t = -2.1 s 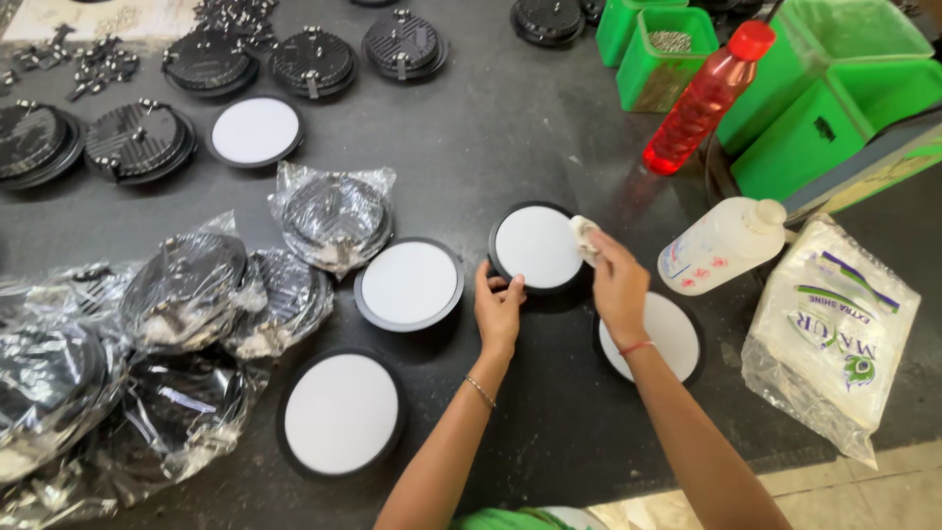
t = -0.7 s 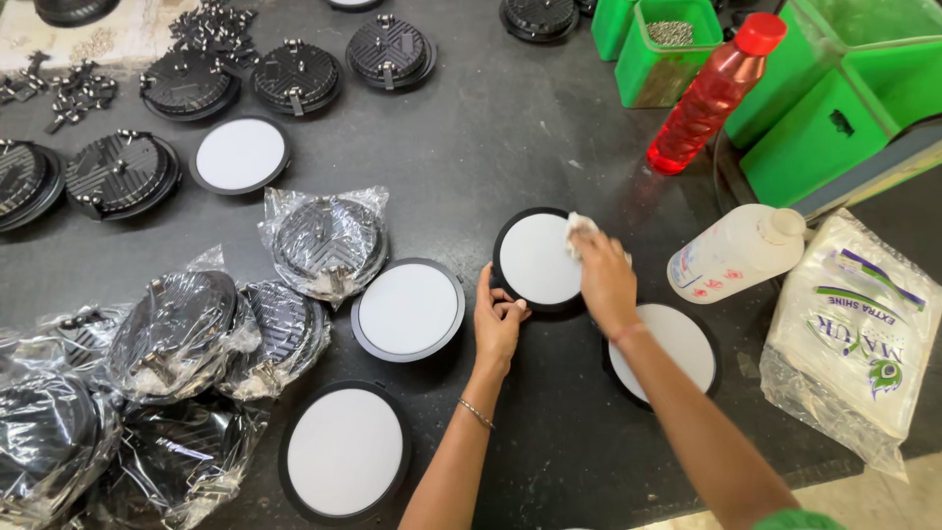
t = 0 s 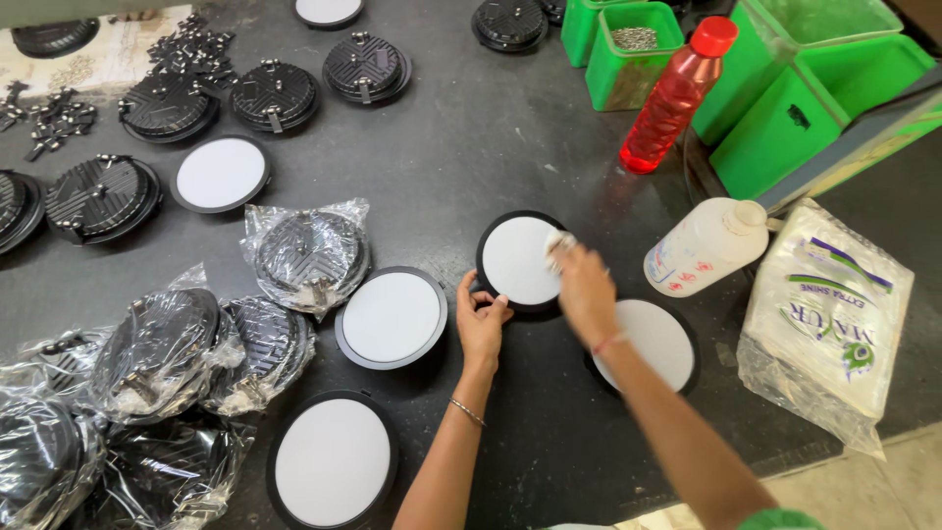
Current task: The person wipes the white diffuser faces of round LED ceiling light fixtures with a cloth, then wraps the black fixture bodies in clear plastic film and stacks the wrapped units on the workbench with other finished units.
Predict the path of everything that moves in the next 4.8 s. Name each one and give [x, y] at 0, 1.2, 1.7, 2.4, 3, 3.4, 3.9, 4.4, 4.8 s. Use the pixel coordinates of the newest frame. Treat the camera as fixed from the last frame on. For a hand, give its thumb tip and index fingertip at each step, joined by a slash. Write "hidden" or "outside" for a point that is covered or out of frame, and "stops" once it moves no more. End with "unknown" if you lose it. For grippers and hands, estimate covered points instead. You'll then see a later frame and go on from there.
crumpled white cloth: [559, 247] [620, 248] stops
left hand: [504, 299]/[477, 274] [458, 451]/[464, 437] [408, 487]/[406, 478] outside outside outside outside outside outside
right hand: [567, 270]/[554, 256] outside [629, 464]/[639, 461] outside outside outside outside outside outside

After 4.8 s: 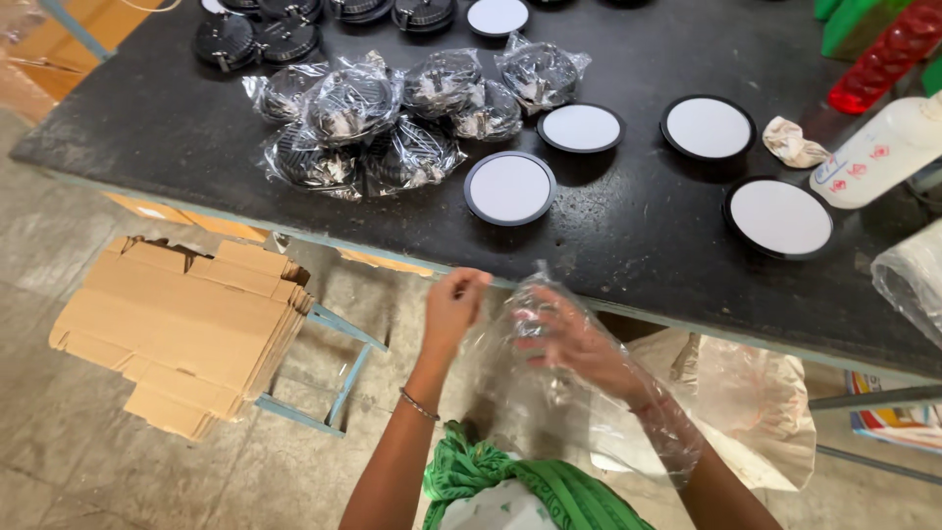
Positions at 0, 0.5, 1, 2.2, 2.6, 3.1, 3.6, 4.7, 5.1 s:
round black LED light with white face: [509, 188] [509, 188] [509, 188] [603, 210] [634, 284] [625, 265] [573, 245] [567, 231] [568, 225]
clear plastic bag: [574, 368] [563, 318] [466, 239] [462, 232] [540, 232] [575, 215] [565, 216] [577, 204] [572, 205]
left hand: [484, 275]/[483, 278] [501, 270]/[506, 275] [433, 219]/[399, 190] [507, 230]/[494, 204] [602, 235]/[590, 214] [657, 238]/[648, 215] [659, 254]/[659, 224] [546, 162]/[555, 177] [571, 169]/[575, 157]
right hand: [557, 349]/[541, 287] [616, 325]/[571, 277] [505, 293]/[521, 233] [650, 194]/[642, 193] [683, 255]/[666, 261] [667, 254]/[652, 255] [627, 264]/[620, 257] [608, 203]/[589, 213] [595, 202]/[579, 205]

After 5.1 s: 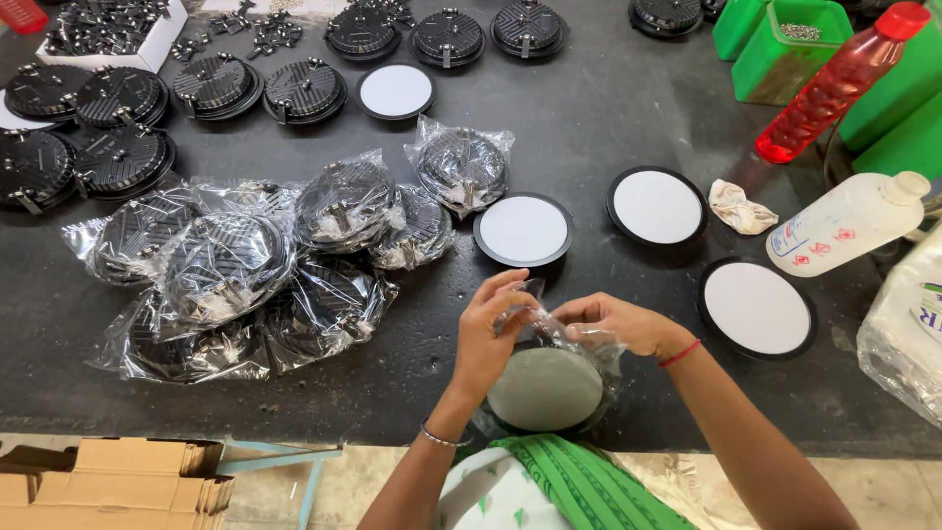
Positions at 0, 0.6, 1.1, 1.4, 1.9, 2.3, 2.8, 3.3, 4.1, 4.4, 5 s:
round black LED light with white face: [545, 386] [547, 390] [565, 396] [549, 395] [558, 388] [556, 394] [488, 342] [438, 320] stops
clear plastic bag: [546, 368] [542, 372] [562, 382] [548, 383] [557, 379] [558, 384] [487, 348] [432, 326] stops
left hand: [533, 314]/[535, 300] [530, 320]/[510, 300] [560, 361]/[556, 330] [545, 345]/[541, 332] [532, 357]/[549, 345] [552, 364]/[540, 334] [446, 315]/[427, 281] [497, 303]/[500, 270] [593, 343]/[598, 327] [635, 421]/[646, 399] [679, 529]/[690, 508]
right hand: [564, 334]/[543, 330] [557, 340]/[550, 341] [559, 343]/[546, 339] [559, 339]/[549, 337] [562, 332]/[546, 340] [568, 343]/[556, 339] [525, 317]/[522, 306] [533, 390]/[536, 369] [670, 418]/[677, 406] [691, 433]/[708, 415] outside

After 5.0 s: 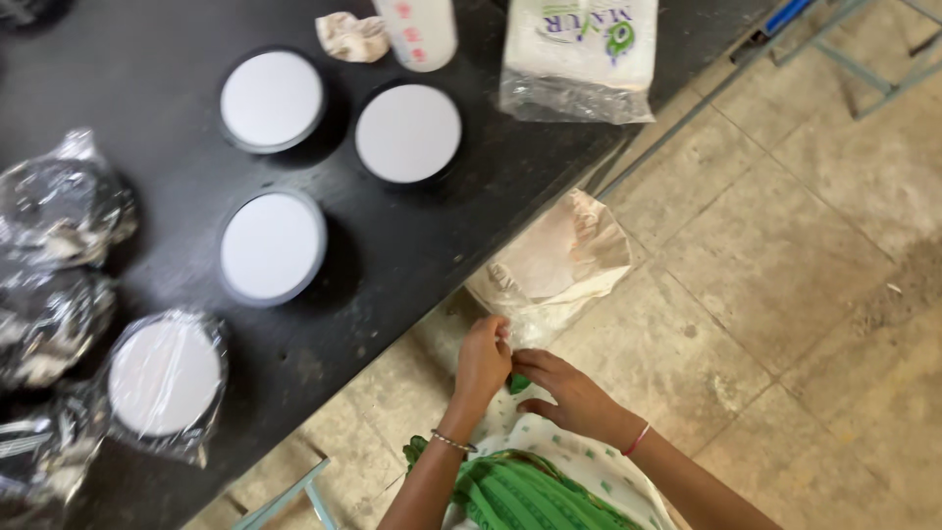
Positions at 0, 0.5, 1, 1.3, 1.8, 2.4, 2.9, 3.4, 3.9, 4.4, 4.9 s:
round black LED light with white face: [272, 246] [272, 246] [272, 246] [272, 246] [272, 246] [272, 246] [272, 246] [260, 234] [306, 239] [344, 246] [356, 250]
clear plastic bag: [527, 336] [466, 431] [405, 419] [416, 450] [365, 453] [261, 376] [174, 347] [137, 360] [154, 350] [230, 289] [283, 273]
left hand: [507, 340]/[507, 317] [451, 419]/[440, 401] [428, 476]/[425, 468] outside/[474, 527] [272, 466]/[241, 460] [164, 382]/[166, 375] [91, 414]/[55, 444] [219, 309]/[133, 297] [202, 284]/[176, 275] [315, 242]/[312, 237] [365, 234]/[362, 216]
right hand: [523, 409]/[510, 370] [462, 506]/[443, 477] [438, 446]/[422, 420] [401, 436]/[401, 379] [338, 512]/[293, 421] [268, 439]/[154, 351] [291, 346]/[216, 271] [307, 260]/[271, 244] [370, 202]/[358, 204] [407, 263]/[378, 242] [416, 266]/[396, 251]

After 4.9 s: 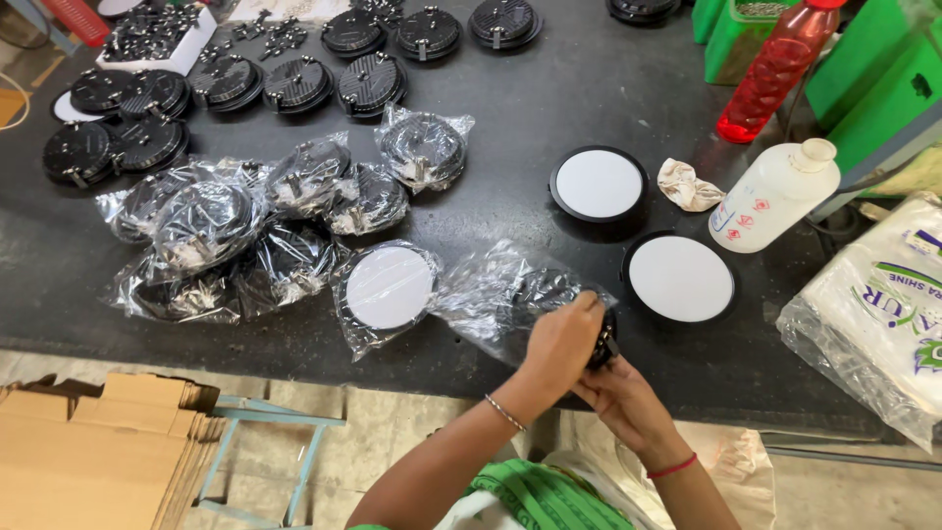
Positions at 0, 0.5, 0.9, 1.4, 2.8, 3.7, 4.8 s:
round black LED light with white face: [562, 324] [554, 294] [558, 285] [541, 299] [524, 356] [518, 358] [385, 282]
clear plastic bag: [512, 299] [567, 299] [569, 291] [562, 284] [530, 343] [522, 350] [386, 287]
left hand: [589, 324]/[596, 311] [552, 377]/[560, 309] [554, 364]/[578, 305] [545, 282]/[547, 285] [502, 298]/[504, 274] [501, 305]/[516, 302] [347, 327]/[338, 306]
right hand: [590, 373]/[584, 348] [561, 344]/[565, 323] [590, 333]/[587, 338] [679, 331]/[675, 324] [528, 302]/[519, 304] [532, 301]/[533, 310] [384, 330]/[383, 323]

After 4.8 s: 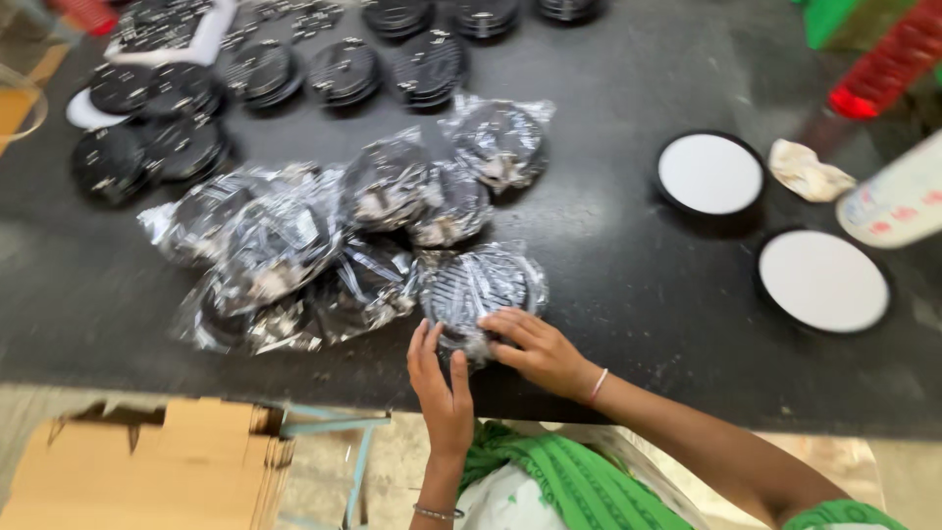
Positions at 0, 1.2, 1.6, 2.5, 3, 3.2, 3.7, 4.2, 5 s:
clear plastic bag: hidden hidden [817, 489] [701, 341] [607, 264] [628, 254] [631, 286] [631, 303] [622, 293]
left hand: [458, 355]/[440, 330] [551, 421]/[539, 390] [644, 481]/[640, 439] [641, 339]/[614, 319] [602, 315]/[610, 298] [623, 318]/[639, 297] [663, 345]/[666, 309] [635, 294]/[617, 254] [689, 318]/[678, 291]
right hand: [498, 354]/[497, 348] [752, 397]/[745, 395] [865, 493]/[867, 489] [783, 385]/[789, 375] [683, 286]/[689, 280] [648, 344]/[648, 325] [590, 291]/[598, 239] [681, 365]/[704, 322] [895, 303]/[893, 288]

